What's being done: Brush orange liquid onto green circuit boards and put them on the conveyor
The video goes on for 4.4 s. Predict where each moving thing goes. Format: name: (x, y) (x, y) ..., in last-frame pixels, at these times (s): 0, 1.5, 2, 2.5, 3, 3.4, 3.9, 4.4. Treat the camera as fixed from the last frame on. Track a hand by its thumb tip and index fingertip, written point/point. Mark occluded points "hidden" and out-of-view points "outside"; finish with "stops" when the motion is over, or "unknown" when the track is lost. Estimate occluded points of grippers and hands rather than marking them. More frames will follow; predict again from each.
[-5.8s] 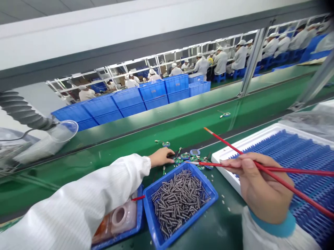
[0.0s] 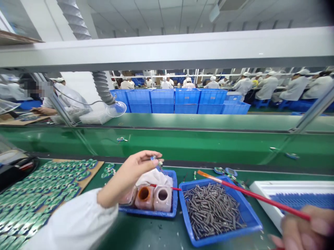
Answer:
green circuit board with wires: (156, 162) (180, 176) stops
green circuit board with wires: (121, 139) (80, 110) hidden (43, 200) (32, 188) (43, 180) (54, 179) (59, 177)
red brush with narrow tip: hidden (259, 157) (272, 180) (306, 242) (183, 213) (180, 228) (182, 238) outside
red brush with wide tip: hidden (247, 172) (257, 189) (279, 230) (184, 191) (188, 208) outside outside
left hand: (159, 161)/(160, 155) (75, 108)/(74, 101) outside/(150, 185) unknown

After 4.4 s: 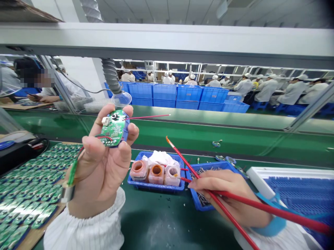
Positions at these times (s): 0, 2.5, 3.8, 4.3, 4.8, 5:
green circuit board with wires: (114, 128) (189, 160) (174, 145) (174, 146) (169, 142) (149, 141)
red brush with narrow tip: (209, 191) hidden hidden (257, 179) (255, 175) (265, 172)
red brush with wide tip: (245, 201) hidden hidden (242, 211) (245, 208) (261, 192)
left hand: (92, 136)/(109, 109) (197, 187)/(191, 146) (190, 165)/(167, 137) (191, 172)/(169, 138) (175, 147)/(166, 132) (151, 136)/(152, 138)

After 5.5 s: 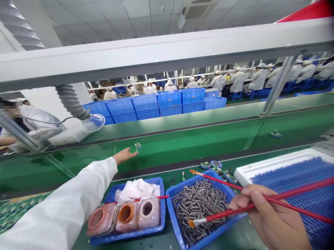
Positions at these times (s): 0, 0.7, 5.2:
red brush with narrow tip: (256, 194) (297, 197) hidden
red brush with wide tip: (256, 206) (293, 201) hidden
left hand: (137, 146)/(136, 145) (185, 183)/(185, 180) outside/(154, 198)
right hand: (254, 192)/(245, 194) (278, 187)/(267, 187) unknown

